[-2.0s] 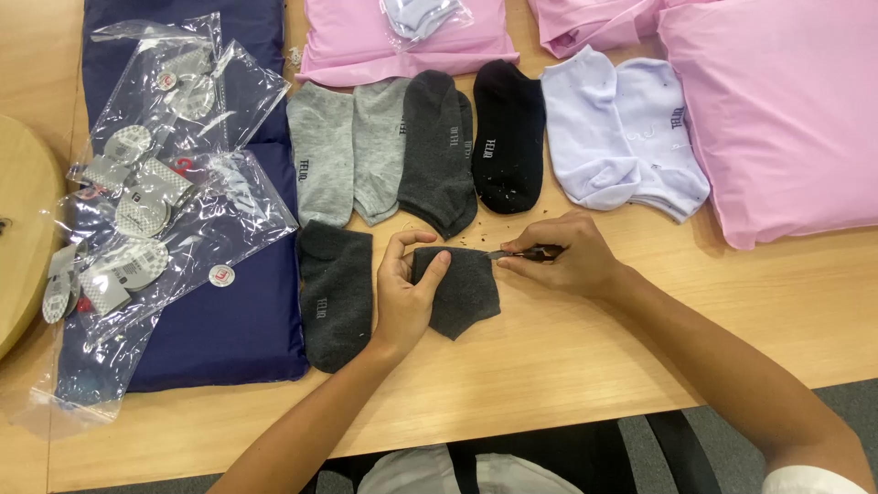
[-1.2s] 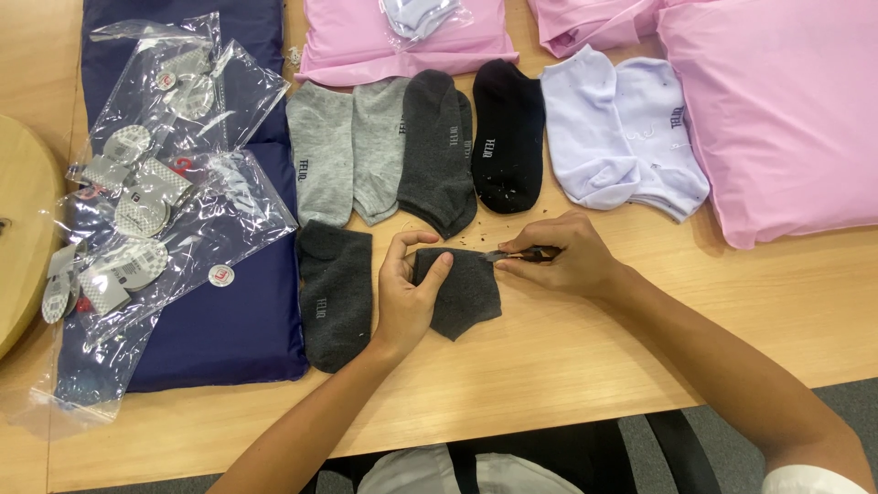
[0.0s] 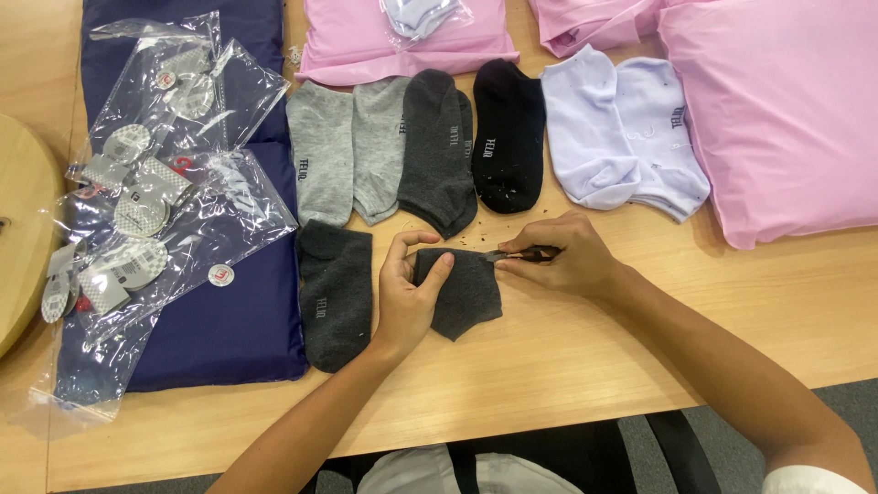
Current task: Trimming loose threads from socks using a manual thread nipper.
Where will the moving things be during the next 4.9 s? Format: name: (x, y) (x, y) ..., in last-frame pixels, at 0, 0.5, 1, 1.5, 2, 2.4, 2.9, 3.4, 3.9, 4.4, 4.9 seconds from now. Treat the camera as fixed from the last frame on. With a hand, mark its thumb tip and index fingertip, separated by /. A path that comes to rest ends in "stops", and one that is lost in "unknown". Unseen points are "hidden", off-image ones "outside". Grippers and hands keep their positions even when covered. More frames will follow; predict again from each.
black thread nipper: (525, 255) (526, 255) (527, 255) (528, 253) (520, 244) (518, 237) (510, 249) (514, 241) (511, 247) (511, 243) (526, 234)
right hand: (500, 261)/(502, 251) (502, 260)/(502, 251) (501, 260)/(504, 252) (501, 259)/(503, 248) (500, 249)/(500, 234) (494, 250)/(498, 227) (487, 264)/(488, 243) (491, 254)/(493, 235) (487, 262)/(488, 241) (488, 257)/(491, 236) (511, 237)/(520, 228)

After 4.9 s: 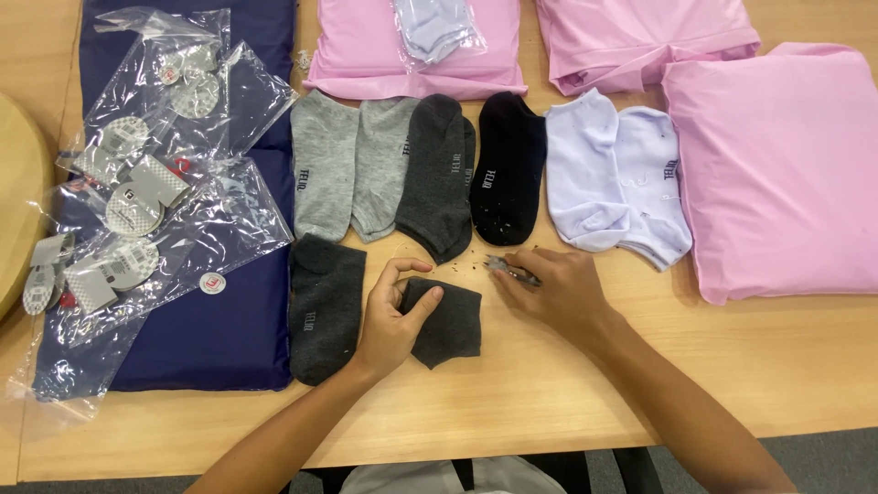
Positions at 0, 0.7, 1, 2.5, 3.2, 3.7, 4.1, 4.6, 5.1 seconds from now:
black thread nipper: (513, 270) (505, 285) (495, 294) (497, 297) (508, 271) (511, 269) (510, 268) (497, 291) (494, 299)
left hand: (433, 289)/(425, 267) (434, 290)/(426, 269) (433, 290)/(425, 268) (439, 291)/(431, 270) (442, 295)/(433, 272) (442, 295)/(436, 272) stops
right hand: (499, 272)/(508, 264) (484, 293)/(487, 276) (476, 303)/(478, 286) (479, 303)/(482, 292) (493, 272)/(498, 266) (495, 269)/(504, 263) (493, 271)/(497, 256) (486, 295)/(487, 284) (481, 311)/(493, 297)

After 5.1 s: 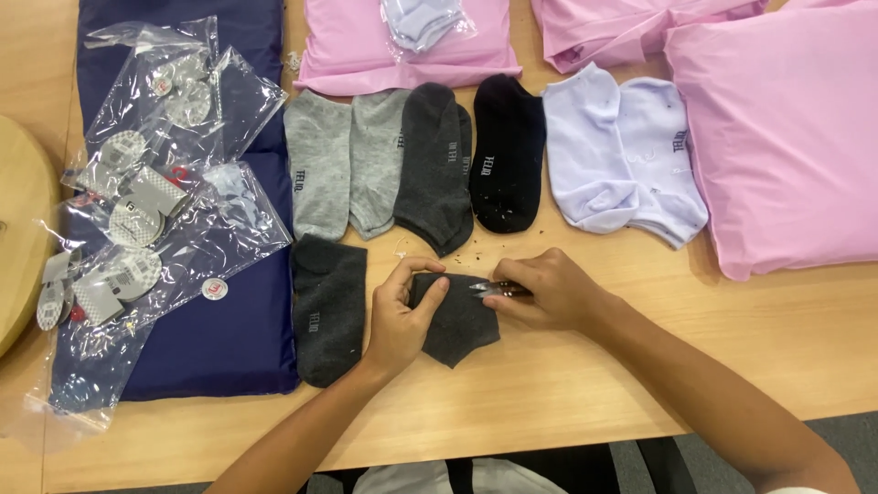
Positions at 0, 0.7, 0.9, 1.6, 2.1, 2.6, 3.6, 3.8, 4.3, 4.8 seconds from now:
black thread nipper: (501, 288) (509, 276) (505, 279) (507, 278) (502, 286) (503, 279) (507, 277) (513, 270) stops
left hand: (442, 280)/(442, 269) (453, 284)/(446, 265) (457, 288)/(446, 269) (455, 290)/(445, 271) (465, 299)/(458, 278) (461, 298)/(458, 270) (458, 298)/(442, 266) stops
right hand: (487, 301)/(499, 287) (493, 284)/(511, 284) (489, 284)/(508, 289) (486, 278)/(503, 291) (485, 292)/(500, 292) (486, 286)/(492, 287) (490, 285)/(495, 291) (493, 277)/(497, 286) stops

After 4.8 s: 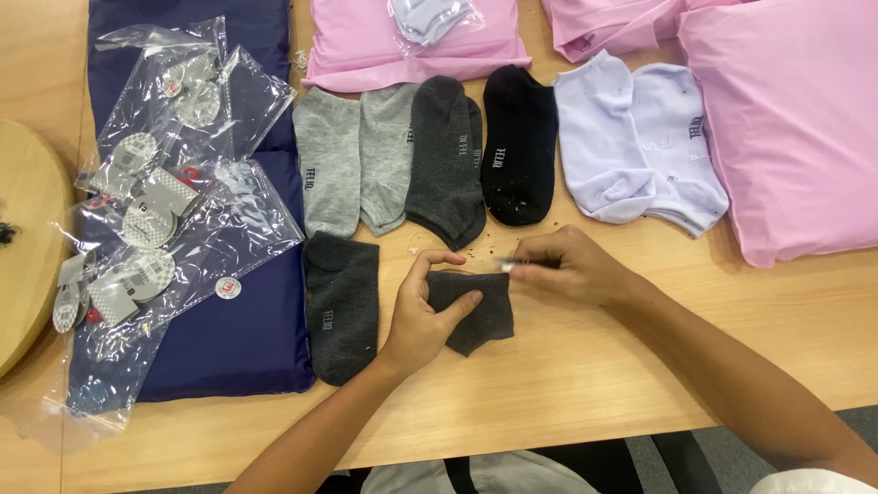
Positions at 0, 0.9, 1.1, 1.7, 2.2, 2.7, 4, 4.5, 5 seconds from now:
dark gray ankle sock: (475, 310) (477, 312) (477, 311) (478, 311) (478, 311) (476, 311) (484, 328) (484, 309) (484, 309)
black thread nipper: (528, 261) (524, 265) (524, 268) (521, 272) (518, 273) (519, 275) (525, 288) (519, 272) (524, 265)
left hand: (471, 292)/(455, 260) (474, 293)/(461, 261) (474, 292)/(461, 261) (476, 294)/(462, 261) (478, 293)/(464, 259) (477, 294)/(461, 257) (490, 300)/(468, 315) (474, 287)/(479, 278) (474, 286)/(479, 277)
right hand: (508, 270)/(515, 281) (506, 269)/(514, 286) (504, 268)/(513, 288) (504, 280)/(512, 284) (501, 278)/(511, 284) (498, 277)/(513, 286) (498, 310)/(496, 292) (505, 283)/(510, 270) (507, 274)/(516, 269)

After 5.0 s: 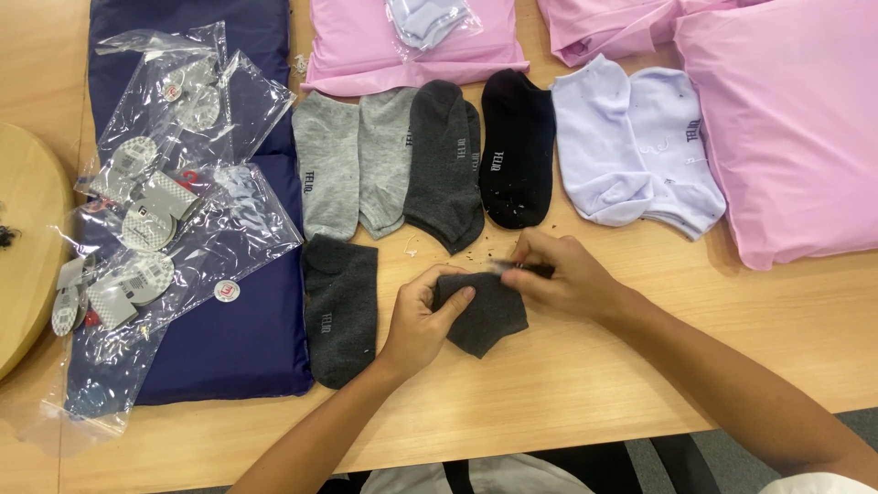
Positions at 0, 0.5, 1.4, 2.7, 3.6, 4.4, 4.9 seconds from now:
black thread nipper: (523, 268) (521, 271) (514, 274) (518, 265) (522, 275) (521, 292) (526, 270)
left hand: (473, 288)/(478, 279) (478, 290)/(478, 295) (489, 307)/(481, 311) (474, 286)/(467, 297) (472, 288)/(483, 280) (475, 293)/(477, 301) (469, 283)/(468, 271)
right hand: (505, 276)/(515, 271) (501, 283)/(512, 273) (500, 277)/(508, 280) (512, 268)/(515, 265) (516, 277)/(520, 276) (499, 311)/(502, 282) (514, 276)/(510, 257)

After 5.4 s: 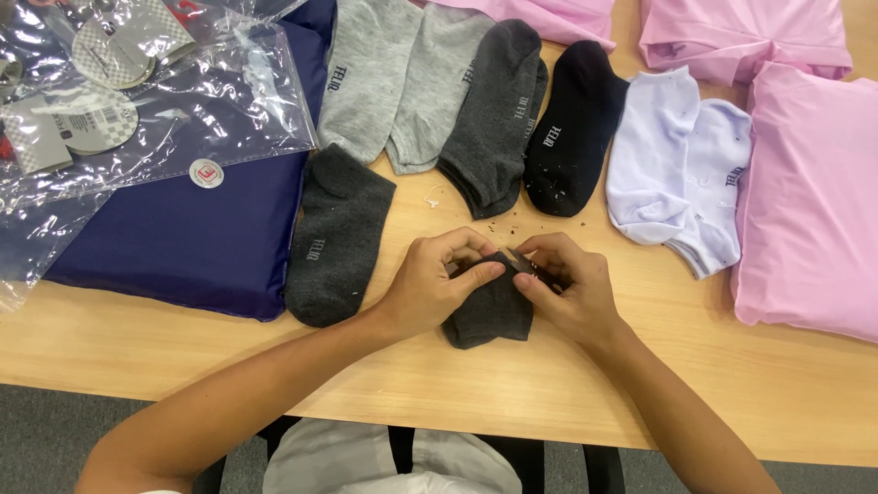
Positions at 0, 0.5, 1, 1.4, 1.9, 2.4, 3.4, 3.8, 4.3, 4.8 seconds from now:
left hand: (500, 266)/(496, 260) (499, 270)/(497, 262) (504, 272)/(500, 264) (499, 273)/(496, 265) (500, 268)/(490, 267) (500, 265)/(506, 257) (505, 275)/(501, 272) (505, 272)/(496, 276) (497, 260)/(500, 251) (489, 253)/(494, 242)
right hand: (516, 274)/(521, 249) (507, 278)/(513, 262) (509, 278)/(513, 266) (520, 267)/(521, 257) (516, 274)/(521, 248) (517, 270)/(517, 245) (521, 259)/(523, 253) (506, 285)/(512, 253) (517, 271)/(518, 251) (519, 259)/(520, 249)

